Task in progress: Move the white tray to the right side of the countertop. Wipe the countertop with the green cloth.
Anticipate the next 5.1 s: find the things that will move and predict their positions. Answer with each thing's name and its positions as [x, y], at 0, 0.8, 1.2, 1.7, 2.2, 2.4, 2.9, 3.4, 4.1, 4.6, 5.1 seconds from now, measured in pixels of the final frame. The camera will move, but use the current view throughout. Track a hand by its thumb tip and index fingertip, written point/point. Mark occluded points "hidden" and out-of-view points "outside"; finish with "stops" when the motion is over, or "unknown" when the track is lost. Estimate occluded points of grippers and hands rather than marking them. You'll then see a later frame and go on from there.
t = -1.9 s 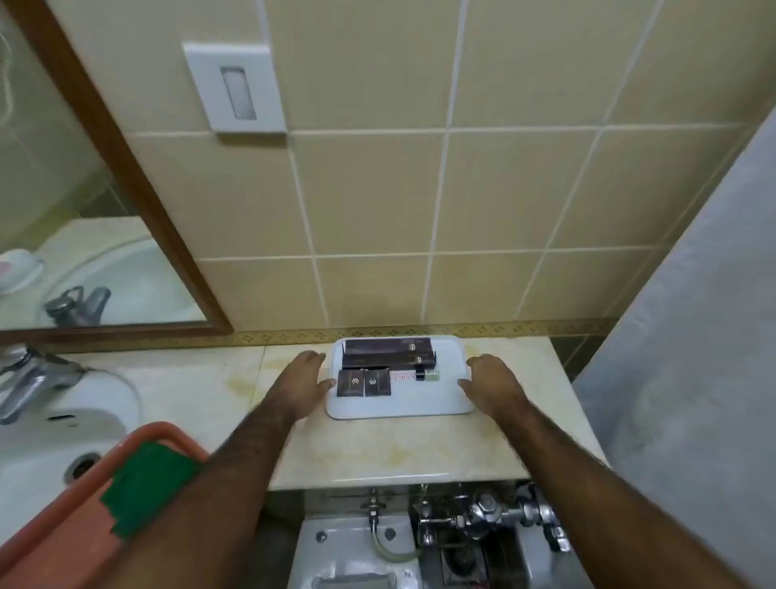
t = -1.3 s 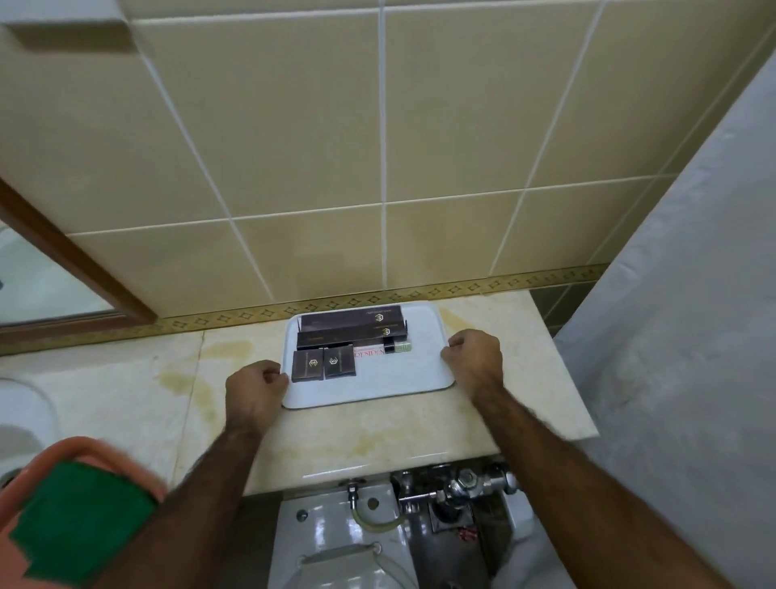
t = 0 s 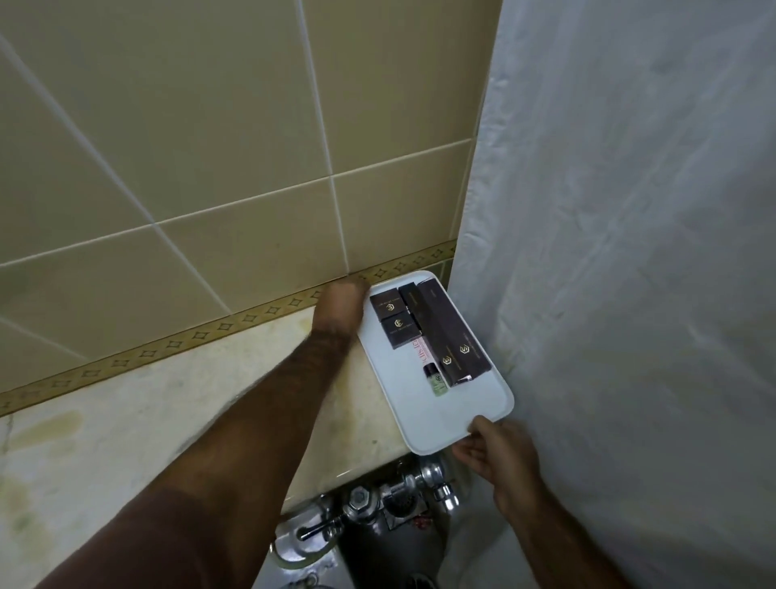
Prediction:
white tray with toiletries: [433, 361] [423, 347] stops
green cloth: outside outside outside outside outside outside [5, 573] [37, 529] [196, 506] [234, 460] [297, 365]
left hand: [359, 294]/[363, 292] [246, 348]/[226, 303] outside outside outside outside [84, 501]/[14, 524] [116, 500]/[70, 471] [264, 500]/[239, 448] [112, 488]/[86, 465] [116, 484]/[87, 464]
right hand: [469, 430]/[464, 431] [315, 341]/[337, 278] outside outside outside [55, 493]/[79, 496] [161, 430]/[174, 374] [175, 406]/[172, 373] [178, 383]/[175, 372] [225, 468]/[248, 404] [290, 363]/[313, 327]

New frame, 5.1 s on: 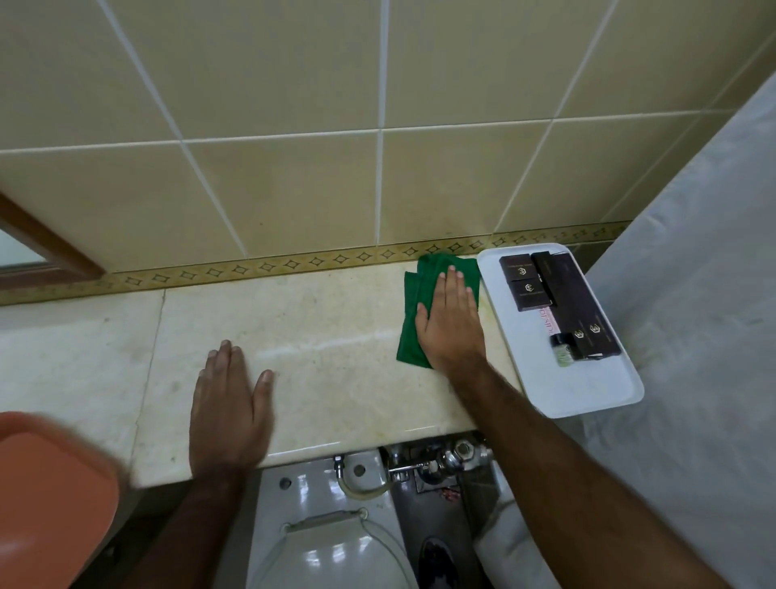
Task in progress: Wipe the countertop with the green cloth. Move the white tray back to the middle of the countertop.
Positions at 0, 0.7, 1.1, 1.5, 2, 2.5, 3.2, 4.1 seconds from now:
green cloth: [436, 308] [446, 337] [396, 354] [313, 395] [336, 389] [198, 349] [142, 360] [142, 360]
left hand: [265, 374]/[234, 350] [269, 374]/[234, 350] [265, 373]/[231, 350] [241, 372]/[217, 343] [287, 387]/[265, 380] [108, 351]/[98, 347] [251, 312]/[221, 265] [488, 273]/[483, 253]
right hand: [423, 307]/[447, 277] [427, 336]/[464, 314] [364, 357]/[398, 322] [297, 424]/[287, 380] [370, 423]/[380, 418] [205, 348]/[204, 328] [321, 312]/[342, 269] [583, 398]/[608, 413]

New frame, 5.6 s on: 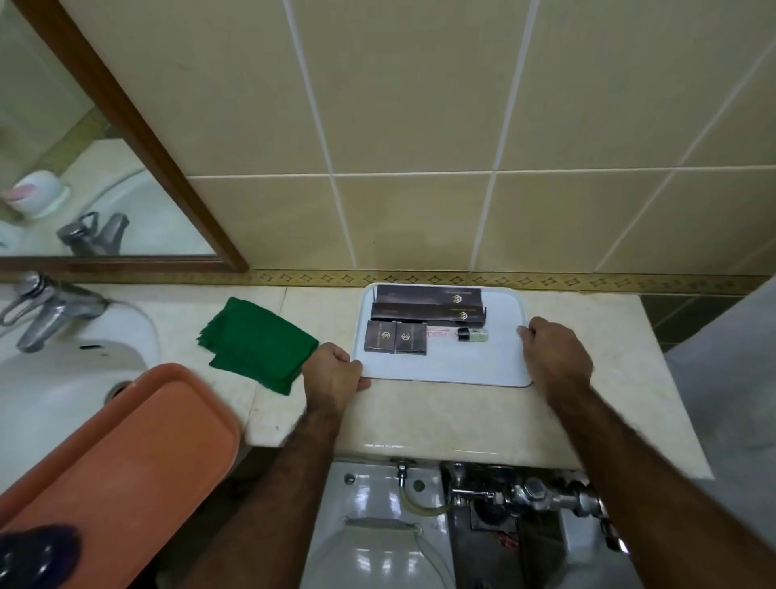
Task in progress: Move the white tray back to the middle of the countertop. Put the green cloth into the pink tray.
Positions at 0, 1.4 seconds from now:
white tray with toiletries: [443, 335] [378, 379]
green cloth: [257, 344] [210, 375]
left hand: [353, 369]/[348, 364] [141, 368]/[138, 358]
right hand: [528, 324]/[534, 335] [191, 415]/[201, 413]

